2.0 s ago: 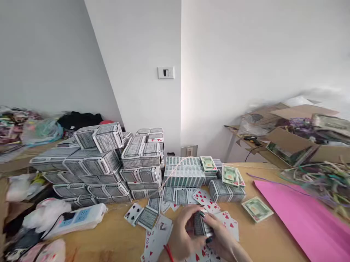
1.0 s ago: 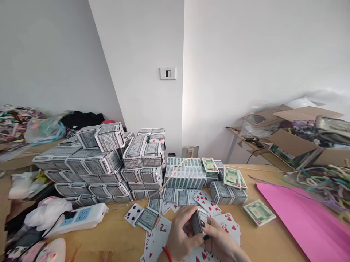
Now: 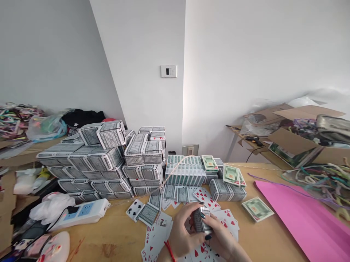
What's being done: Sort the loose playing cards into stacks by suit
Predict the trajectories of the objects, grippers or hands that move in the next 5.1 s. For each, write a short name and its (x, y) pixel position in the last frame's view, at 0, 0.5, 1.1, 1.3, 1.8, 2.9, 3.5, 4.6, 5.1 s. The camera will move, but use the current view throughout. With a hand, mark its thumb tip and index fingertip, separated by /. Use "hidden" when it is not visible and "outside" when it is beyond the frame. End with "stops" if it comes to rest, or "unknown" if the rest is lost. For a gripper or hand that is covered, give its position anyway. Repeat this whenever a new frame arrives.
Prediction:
folded gray patterned playing cards: (201, 221) (202, 220) (197, 210) stops
left hand: (205, 238)/(202, 207) (206, 236)/(203, 207) (200, 217)/(206, 212) (199, 219)/(204, 208) (204, 228)/(199, 203) (195, 223)/(197, 201) (194, 223)/(196, 200) (190, 220)/(196, 199) (192, 222)/(199, 203)
right hand: (202, 217)/(198, 216) (202, 213)/(198, 213) (198, 227)/(197, 204) (200, 218)/(202, 197) (203, 217)/(200, 196) (205, 205)/(199, 198) (203, 207)/(198, 199) (204, 209)/(197, 209) (200, 211)/(206, 222)

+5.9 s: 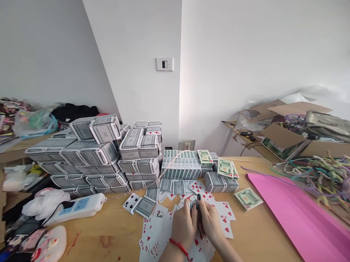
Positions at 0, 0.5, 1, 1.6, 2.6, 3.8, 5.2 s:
folded gray patterned playing cards: (194, 207) (198, 212) (200, 213) (168, 188) (167, 185) stops
six of hearts card: (197, 188) (197, 188) (197, 188) (197, 189) (190, 198) (189, 196) (189, 194)
seven of hearts card: hidden hidden hidden hidden hidden (200, 197) (189, 205)
left hand: (194, 208)/(193, 201) (193, 206)/(196, 207) (195, 205)/(193, 222) (171, 191)/(169, 187) (185, 195)/(192, 200) (185, 196)/(185, 195) (182, 194)/(182, 196)

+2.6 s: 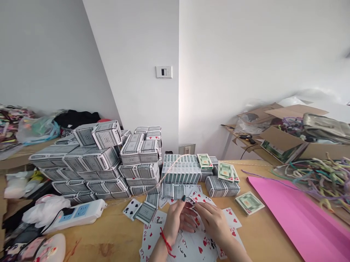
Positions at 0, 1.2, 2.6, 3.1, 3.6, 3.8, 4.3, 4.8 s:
seven of hearts card: hidden (201, 202) (189, 211) (186, 199) stops
left hand: (185, 200)/(192, 206) (185, 201)/(185, 200) (182, 200)/(182, 201) (191, 205)/(191, 202) (185, 202)/(186, 202) (187, 203)/(188, 205) stops
right hand: (200, 212)/(192, 208) (207, 204)/(201, 195) (193, 209)/(197, 213) (200, 202)/(203, 212) (199, 202)/(201, 214) (200, 202)/(202, 213) (199, 202)/(200, 212) (200, 202)/(203, 213)

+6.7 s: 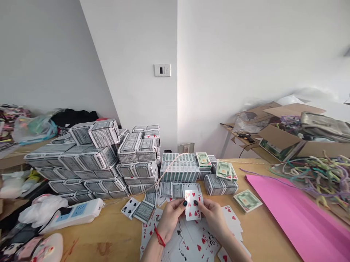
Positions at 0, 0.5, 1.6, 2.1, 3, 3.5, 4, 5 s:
seven of hearts card: (200, 200) (200, 201) (197, 207) (198, 204) (199, 203) (196, 201) (195, 201) hidden
left hand: (187, 201)/(193, 200) (188, 201)/(191, 205) (181, 201)/(180, 214) (181, 199)/(179, 214) (186, 206)/(180, 218) (185, 205)/(184, 216) (187, 209)/(187, 221) (186, 205)/(186, 218)
right hand: (198, 201)/(197, 211) (197, 202)/(196, 210) (192, 207)/(203, 217) (195, 205)/(198, 216) (195, 205)/(204, 215) (197, 202)/(195, 210) (198, 209)/(194, 208) (196, 204)/(199, 208)

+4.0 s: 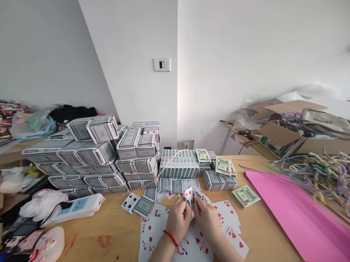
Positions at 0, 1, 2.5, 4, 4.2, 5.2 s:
six of hearts card: (189, 198) (191, 203) (191, 208) (192, 209) stops
left hand: (186, 204)/(186, 216) (185, 200)/(184, 212) (185, 200)/(188, 198) (184, 199)/(186, 202) stops

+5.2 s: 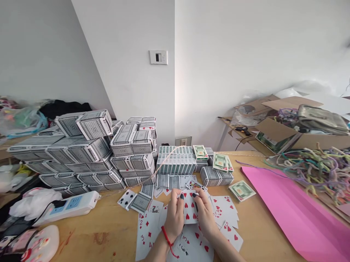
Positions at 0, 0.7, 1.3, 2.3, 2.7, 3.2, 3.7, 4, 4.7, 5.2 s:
six of hearts card: (190, 207) (192, 209) (192, 214) (188, 208) (189, 207) (196, 193) (192, 197) (193, 197) (191, 191) (186, 202)
left hand: (182, 197)/(184, 201) (184, 199)/(184, 201) (183, 204)/(186, 206) (187, 198)/(185, 204) (184, 194)/(183, 202) (188, 198)/(187, 205) (189, 200)/(189, 214) (190, 200)/(187, 203) (189, 196)/(185, 197) (183, 193)/(177, 204)
right hand: (196, 195)/(193, 195) (195, 197)/(193, 197) (195, 195)/(191, 200) (193, 196)/(192, 202) (194, 192)/(193, 199) (198, 189)/(197, 191) unknown

